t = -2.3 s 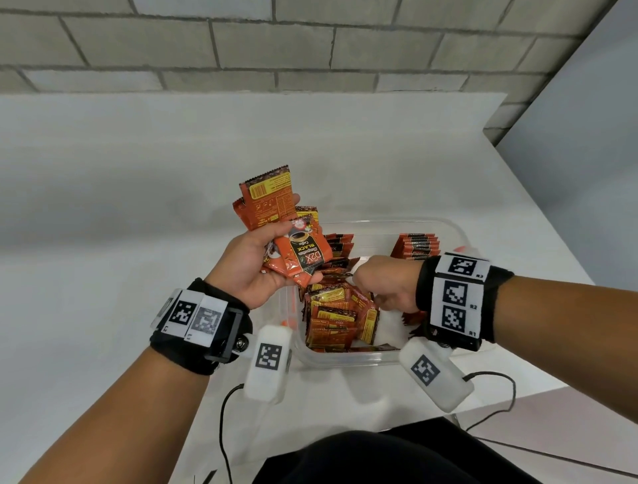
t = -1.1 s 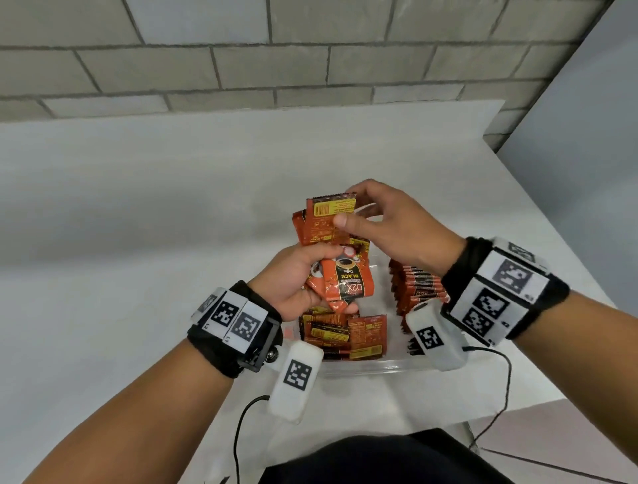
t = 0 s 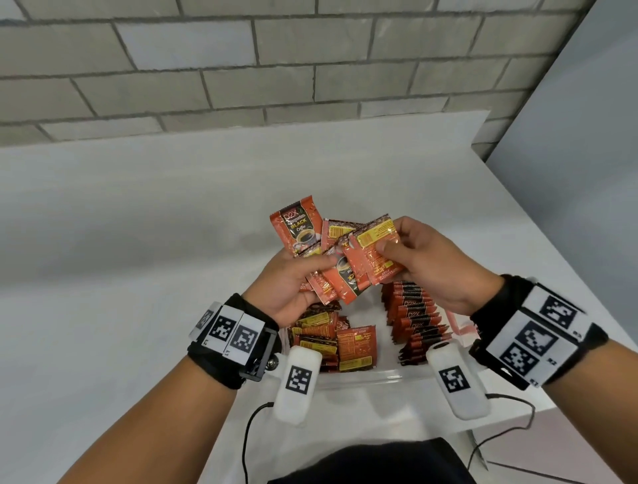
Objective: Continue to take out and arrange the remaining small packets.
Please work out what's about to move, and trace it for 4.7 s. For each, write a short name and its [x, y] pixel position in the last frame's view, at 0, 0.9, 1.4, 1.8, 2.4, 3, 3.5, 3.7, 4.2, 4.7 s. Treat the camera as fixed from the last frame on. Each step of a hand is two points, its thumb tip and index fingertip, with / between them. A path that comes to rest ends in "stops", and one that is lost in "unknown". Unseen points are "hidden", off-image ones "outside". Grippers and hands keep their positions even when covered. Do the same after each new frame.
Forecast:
bunch of orange coffee packets: [336, 251] [341, 250] [340, 254] [356, 253] [355, 246] [340, 243] [346, 248] [348, 245] [348, 251] [345, 255]
left hand: [339, 262]/[342, 238] [329, 237]/[343, 235] [328, 237]/[342, 225] [360, 273]/[363, 255] [343, 235]/[355, 233] [355, 239]/[365, 237] [355, 220]/[375, 220] [333, 203]/[373, 215] [351, 210]/[382, 220] [353, 248]/[365, 238]
right hand: [374, 243]/[371, 238] [381, 241]/[375, 229] [374, 256]/[367, 241] [379, 242]/[362, 235] [378, 239]/[363, 224] [346, 236]/[360, 188] [335, 290]/[327, 185] [338, 294]/[336, 177] [335, 289]/[331, 181] [333, 297]/[332, 189]

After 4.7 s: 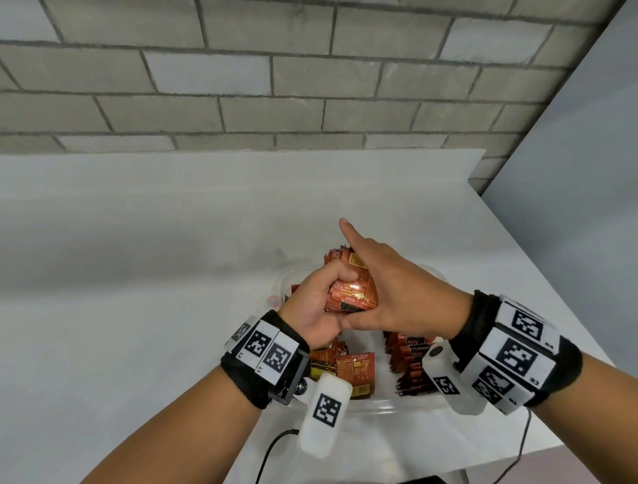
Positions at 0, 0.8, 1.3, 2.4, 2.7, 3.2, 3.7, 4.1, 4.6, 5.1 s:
bunch of orange coffee packets: [350, 280] [330, 268] [314, 264] [283, 256] [284, 254] [285, 255] [289, 256] [318, 269] [322, 274] [321, 263]
orange and black coffee packet: hidden [353, 264] [355, 276] [358, 299] [357, 299] [354, 294] [362, 292] stops
orange and black coffee packet: hidden hidden hidden hidden hidden hidden hidden [334, 273] [381, 266] [357, 250]
left hand: [358, 274]/[371, 265] [352, 263]/[355, 235] [333, 247]/[334, 235] [290, 236]/[299, 236] [290, 234]/[301, 236] [289, 234]/[299, 236] [296, 242]/[302, 240] [347, 265]/[346, 249] [339, 243]/[344, 253] [350, 269]/[343, 233]
right hand: [336, 321]/[341, 216] [356, 296]/[358, 286] [367, 272]/[365, 260] [371, 288]/[364, 291] [373, 284]/[368, 288] [375, 268]/[377, 275] [366, 268]/[381, 263] [342, 265]/[337, 238] [383, 245]/[372, 245] [375, 257]/[370, 247]

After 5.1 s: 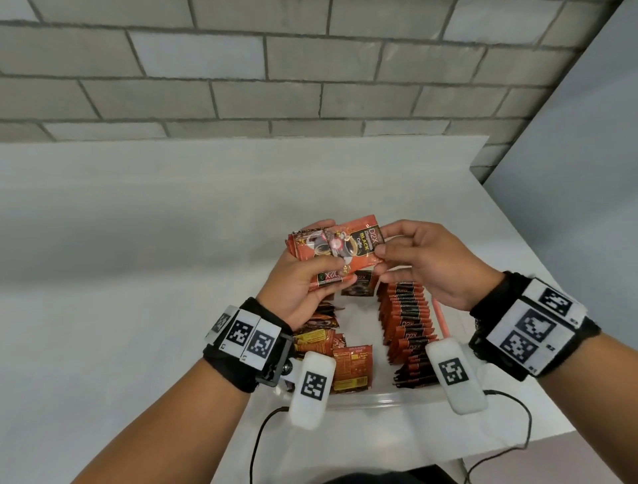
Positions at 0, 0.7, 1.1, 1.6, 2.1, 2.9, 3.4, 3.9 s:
bunch of orange coffee packets: [317, 255] [288, 246] [286, 246] [286, 248] [292, 254] [314, 267] [295, 259] [277, 270]
orange and black coffee packet: [355, 242] [358, 283] [356, 283] [354, 284] [359, 286] [359, 286] [359, 286] hidden
orange and black coffee packet: hidden hidden hidden hidden hidden [352, 270] [375, 237] [353, 289]
left hand: [347, 262]/[341, 224] [306, 231]/[304, 227] [305, 231]/[305, 228] [304, 232]/[305, 231] [304, 244]/[309, 240] [341, 265]/[345, 248] [306, 234]/[315, 230] [284, 245]/[295, 238]
right hand: [374, 250]/[368, 239] [372, 269]/[365, 272] [376, 272]/[368, 280] [374, 264]/[375, 273] [372, 265]/[386, 267] [352, 252]/[348, 228] [396, 233]/[394, 230] [369, 286]/[367, 284]

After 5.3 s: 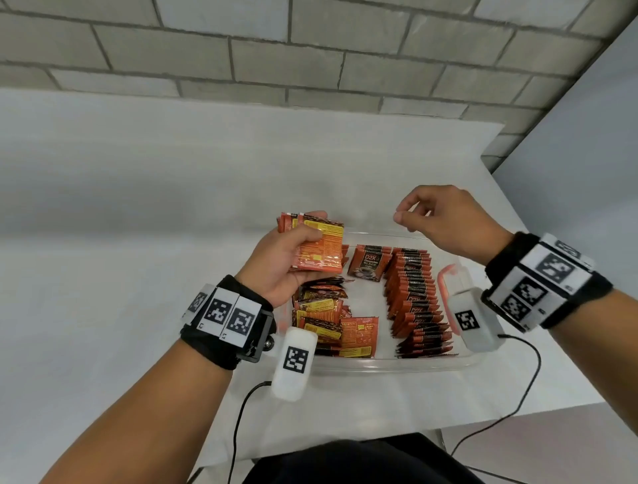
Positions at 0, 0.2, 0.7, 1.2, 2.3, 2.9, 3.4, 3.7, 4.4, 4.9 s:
bunch of orange coffee packets: [315, 242] [326, 238] [333, 231] [325, 227] [303, 232] [305, 234] [329, 245] [329, 241] [335, 235] [336, 242]
orange and black coffee packet: hidden [353, 247] [376, 232] [389, 240] [362, 263] [364, 263] [381, 266] stops
orange and black coffee packet: hidden hidden hidden hidden hidden hidden [342, 247] [382, 201] [379, 239] [374, 227]
left hand: [321, 231]/[331, 215] [353, 236]/[359, 215] [362, 226]/[369, 207] [351, 212]/[351, 199] [318, 212]/[325, 201] [319, 215]/[327, 204] [348, 236]/[354, 216] [347, 204]/[352, 217] [365, 243]/[366, 207] [369, 262]/[369, 221]
right hand: [391, 214]/[397, 217] [367, 238]/[363, 222] [366, 265]/[374, 254] [391, 233]/[389, 224] [381, 258]/[373, 260] [375, 253]/[382, 248] [362, 221]/[358, 201] [387, 221]/[402, 219] [383, 230]/[384, 199] [382, 221]/[373, 206]

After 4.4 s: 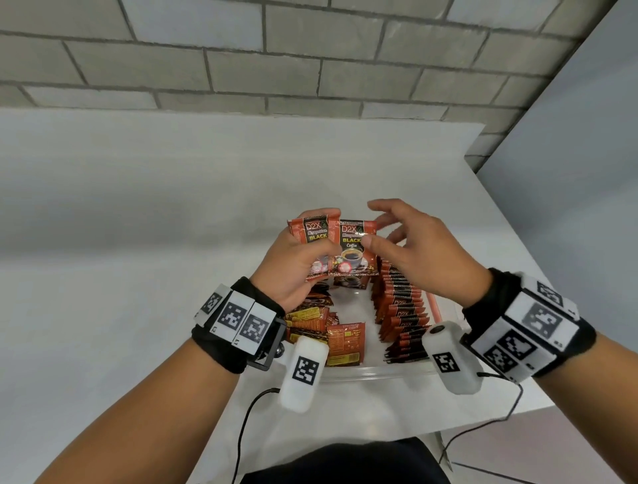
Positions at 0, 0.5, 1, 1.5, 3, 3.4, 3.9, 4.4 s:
bunch of orange coffee packets: [313, 245] [314, 251] [280, 236] [272, 243] [310, 257] [305, 242] stops
orange and black coffee packet: [355, 247] [348, 237] [352, 270] [348, 272] [360, 277] stops
left hand: [344, 251]/[344, 215] [348, 270]/[346, 229] [301, 226]/[301, 209] [288, 225]/[292, 212] [339, 232]/[344, 232] [326, 232]/[331, 209] [316, 200]/[331, 214] [332, 242]/[338, 215]
right hand: [361, 238]/[361, 206] [358, 229]/[349, 214] [368, 255]/[366, 258] [361, 269]/[362, 273] [348, 244]/[355, 236] [344, 276]/[344, 255] [357, 244]/[361, 241] [360, 232]/[354, 215]

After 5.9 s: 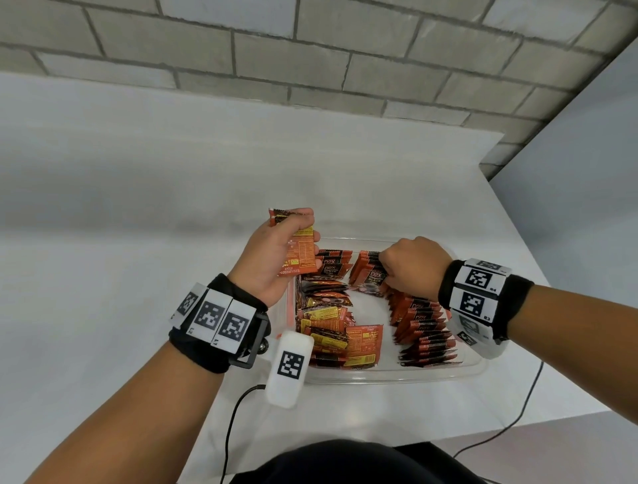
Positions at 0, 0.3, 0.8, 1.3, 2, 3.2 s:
bunch of orange coffee packets: [297, 244] [299, 243] [326, 251] [346, 255] [335, 245] [309, 252]
orange and black coffee packet: hidden hidden hidden [391, 227] [385, 247] [370, 275]
left hand: [313, 216]/[316, 211] [314, 215]/[318, 211] [334, 233]/[341, 228] [363, 213]/[372, 234] [362, 230]/[362, 221] [326, 228]/[329, 223]
right hand: [390, 269]/[396, 269] [382, 274]/[394, 266] [409, 228]/[414, 228] [399, 237]/[410, 231] [397, 242]/[393, 229] [391, 277]/[392, 279]

